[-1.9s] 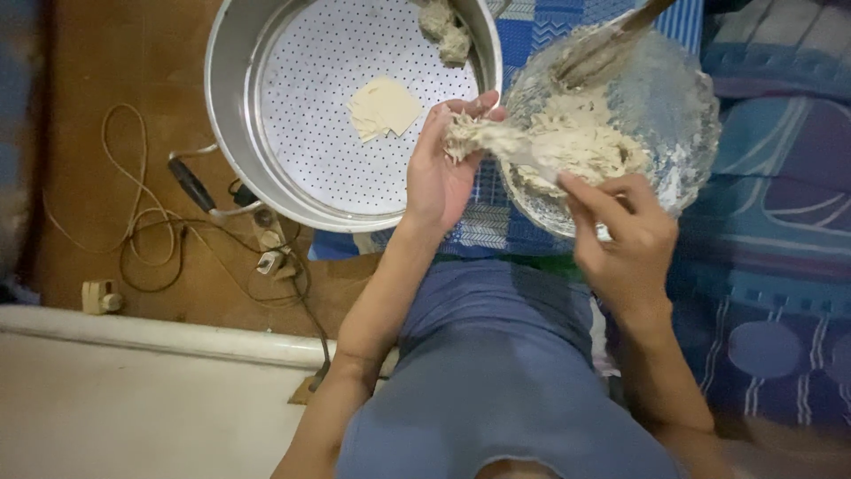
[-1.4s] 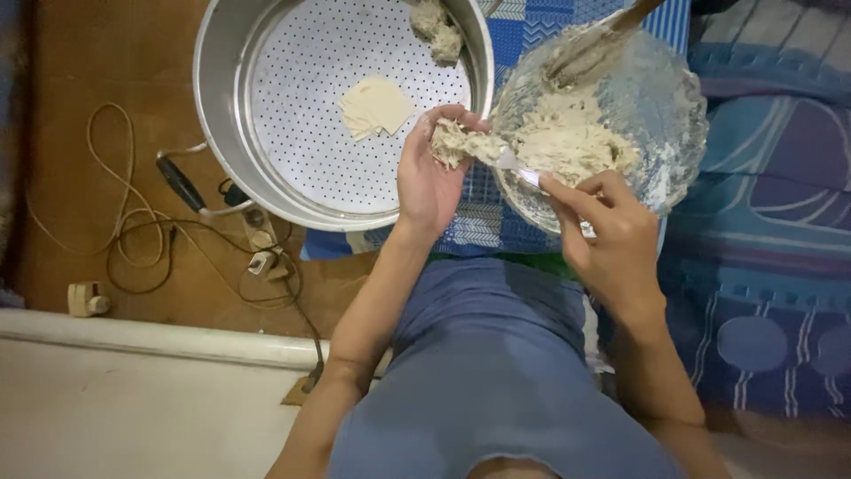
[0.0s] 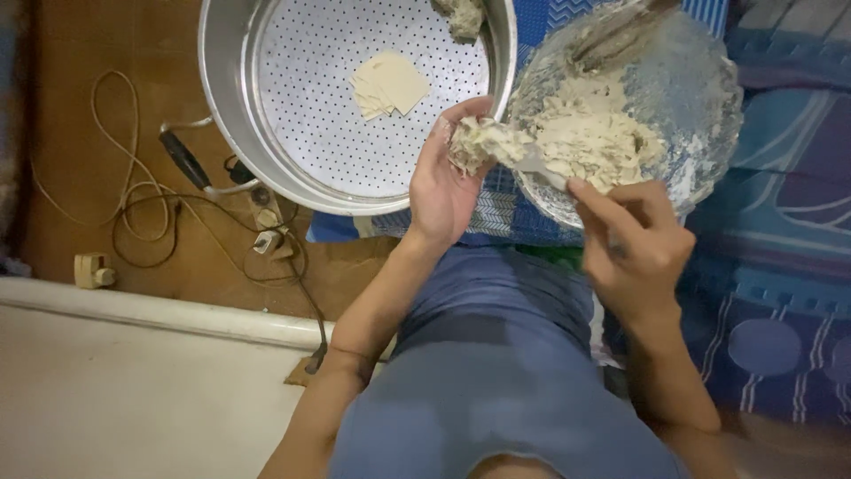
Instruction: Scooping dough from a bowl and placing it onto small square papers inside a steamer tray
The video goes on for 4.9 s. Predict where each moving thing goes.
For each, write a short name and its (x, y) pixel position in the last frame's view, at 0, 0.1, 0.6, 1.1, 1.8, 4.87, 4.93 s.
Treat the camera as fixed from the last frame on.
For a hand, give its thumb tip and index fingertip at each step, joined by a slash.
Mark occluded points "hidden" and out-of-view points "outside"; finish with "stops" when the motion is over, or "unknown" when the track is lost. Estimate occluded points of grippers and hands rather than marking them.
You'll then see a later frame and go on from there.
small metal spoon: (549, 176) (537, 175) (544, 192) (581, 184) (562, 198) (801, 312) (801, 312)
small lump of dough: (469, 144) (475, 145) (476, 148) (487, 146) (477, 149) (449, 150) (450, 159)
left hand: (449, 125)/(485, 104) (448, 124)/(484, 92) (450, 122)/(489, 114) (465, 122)/(498, 108) (454, 125)/(486, 118) (455, 158)/(465, 136) (455, 159)/(465, 137)
right hand: (583, 197)/(578, 182) (573, 202)/(557, 184) (580, 208)/(558, 201) (593, 208)/(576, 195) (573, 208)/(557, 202) outside outside

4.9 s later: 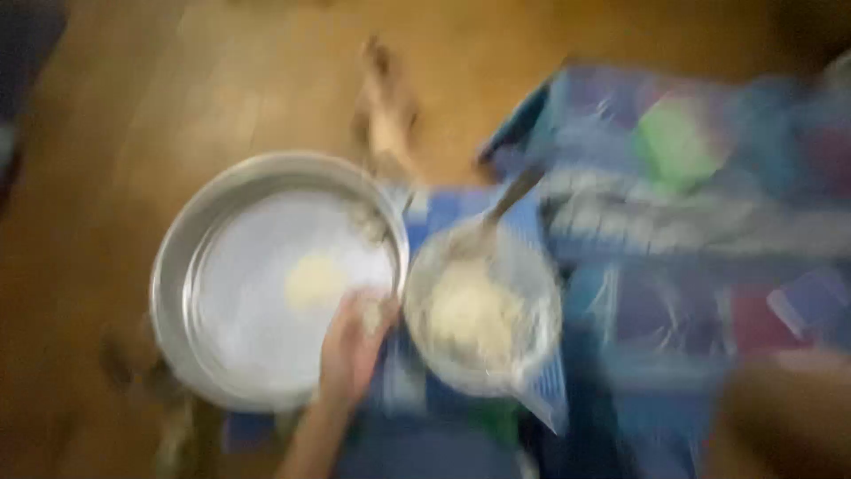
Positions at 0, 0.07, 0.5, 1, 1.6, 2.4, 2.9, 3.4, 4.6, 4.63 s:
small metal spoon: (519, 386) (519, 386) (519, 386) (519, 386) (519, 386) (462, 316) (451, 319) (460, 321) (403, 317) (404, 317)
small lump of dough: (372, 315) (374, 322) (384, 301) (383, 304) (383, 303) (383, 303) (386, 304) (386, 303) (394, 301) (394, 301)
left hand: (377, 321)/(385, 305) (377, 322)/(385, 305) (374, 293)/(385, 275) (375, 297)/(385, 277) (368, 293)/(386, 275) (377, 295)/(387, 278) (381, 295)/(383, 295) (379, 289)/(390, 271) (397, 305)/(399, 278) (397, 305)/(399, 278)
right hand: (777, 247)/(814, 225) (773, 258)/(809, 237) (723, 351)/(750, 343) (699, 405)/(740, 406) (526, 394)/(538, 348) (530, 337)/(526, 335) (494, 329)/(505, 354) (504, 328)/(505, 329) (466, 329)/(455, 323) (467, 329)/(455, 323)

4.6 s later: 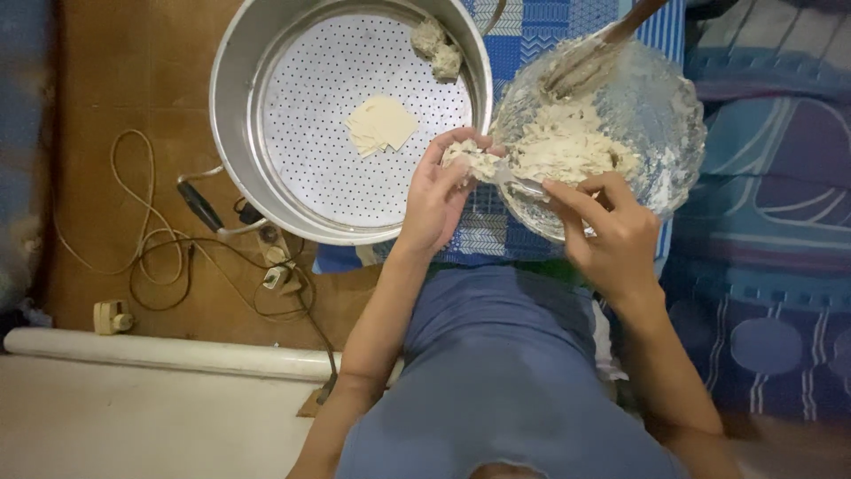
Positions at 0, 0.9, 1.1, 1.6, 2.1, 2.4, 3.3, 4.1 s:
small metal spoon: (525, 182) (519, 188) (531, 175) (509, 184) (500, 187) (511, 172) (513, 172) (586, 194)
small lump of dough: (464, 158) (450, 157) stops
left hand: (468, 163)/(470, 129) (442, 160)/(456, 120) (428, 158)/(450, 125) (411, 145)/(447, 141) (408, 144)/(436, 114) (409, 142)/(448, 124) (409, 137)/(449, 125) (426, 137)/(452, 133)
right hand: (558, 193)/(545, 185) (557, 201)/(538, 193) (566, 196)/(545, 180) (550, 196)/(527, 189) (540, 196)/(520, 191) (554, 183)/(530, 174) (557, 187)/(533, 176) (618, 222)/(603, 202)

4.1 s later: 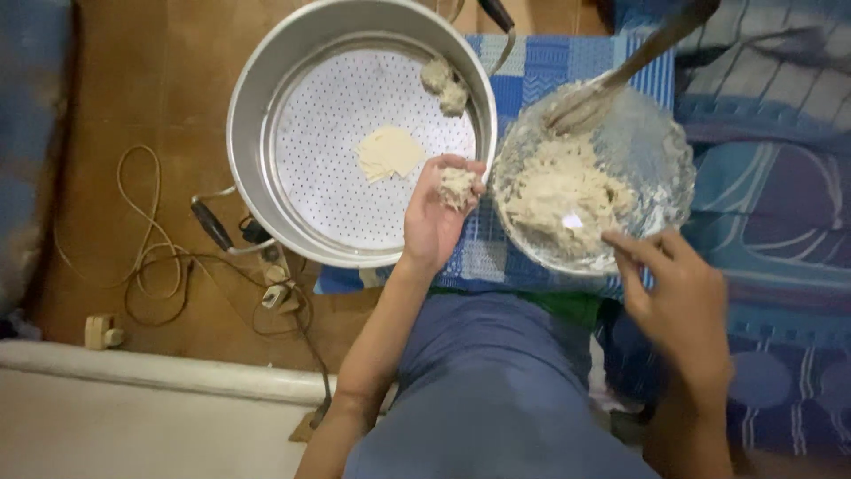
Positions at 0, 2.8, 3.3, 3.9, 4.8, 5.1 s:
small metal spoon: (589, 229) (684, 310) (684, 310) (684, 310) (612, 254) (646, 239)
small lump of dough: (456, 188) (450, 208) (458, 185) (456, 187) (437, 204) (438, 200)
left hand: (438, 169)/(462, 167) (442, 205)/(450, 184) (450, 178)/(461, 155) (450, 181)/(460, 154) (434, 198)/(443, 178) (434, 194)/(442, 172)

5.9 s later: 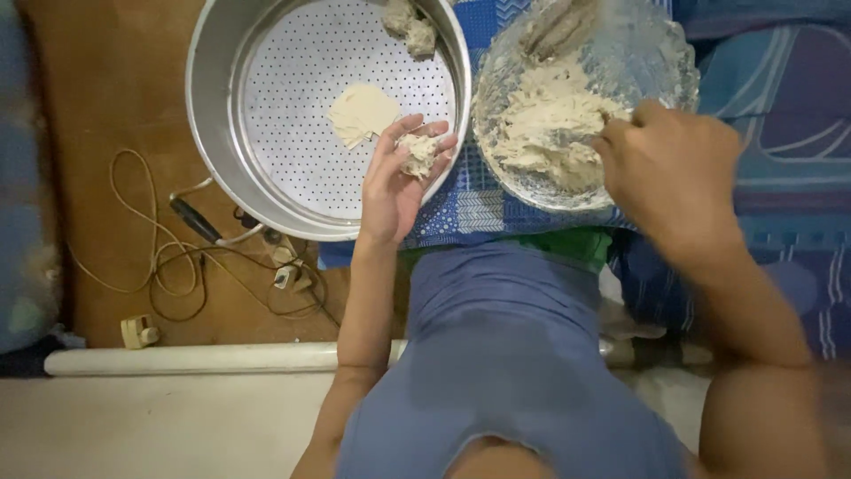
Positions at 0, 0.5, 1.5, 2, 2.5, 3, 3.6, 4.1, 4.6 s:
small metal spoon: (589, 138) (556, 141) (443, 176) (470, 165) (447, 171) (449, 169) (451, 171) (463, 157) (451, 166)
small lump of dough: (418, 154) (418, 155) (404, 148) (387, 139) (404, 134) (400, 133) (398, 125) (392, 125) (400, 127)
left hand: (407, 146)/(419, 122) (405, 152)/(418, 119) (403, 147)/(400, 113) (384, 137)/(370, 101) (401, 136)/(382, 96) (396, 135)/(381, 93) (396, 125)/(380, 78) (390, 129)/(384, 81) (380, 123)/(391, 78)
right hand: (597, 131)/(616, 145) (564, 142)/(568, 142) (511, 183)/(469, 176) (545, 181)/(504, 169) (513, 191)/(476, 178) (518, 192)/(479, 175) (524, 185)/(484, 169) (524, 177)/(499, 159) (531, 180)/(486, 166)

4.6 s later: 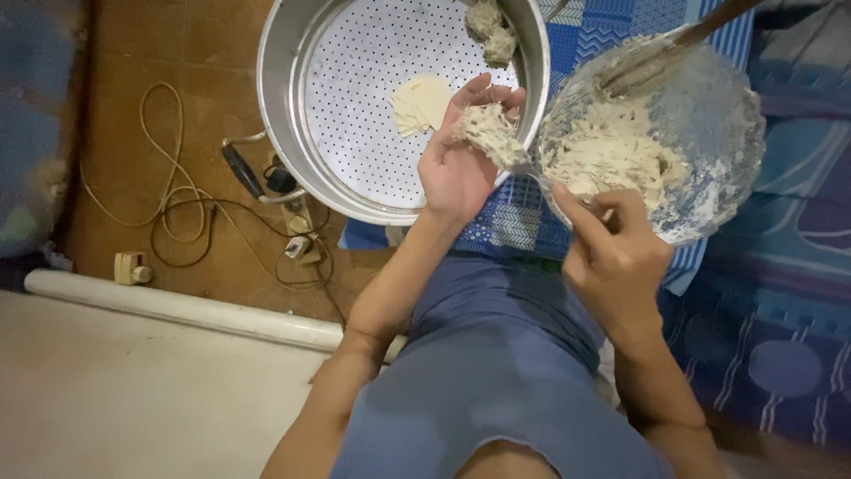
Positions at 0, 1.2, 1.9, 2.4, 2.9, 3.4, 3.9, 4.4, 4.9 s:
small metal spoon: (541, 180) (544, 179) (578, 163) (573, 162) (570, 163) (556, 165) (664, 158) (629, 175) (628, 167)
small lump of dough: (484, 129) (483, 123) (507, 124) (491, 125) (486, 123) (482, 115) (488, 123) (505, 141) (507, 140)
left hand: (465, 121)/(489, 80) (454, 103)/(488, 90) (459, 100)/(490, 54) (466, 101)/(496, 97) (456, 102)/(487, 94) (456, 100)/(488, 66) (472, 105)/(499, 96) (497, 123)/(503, 91) (495, 120)/(514, 102)
right hand: (595, 211)/(559, 187) (594, 210)/(563, 187) (639, 194)/(598, 172) (611, 193)/(590, 171) (611, 199)/(585, 170) (588, 196)/(572, 174) (698, 206)/(678, 174) (670, 200)/(666, 224) (635, 164)/(640, 164)

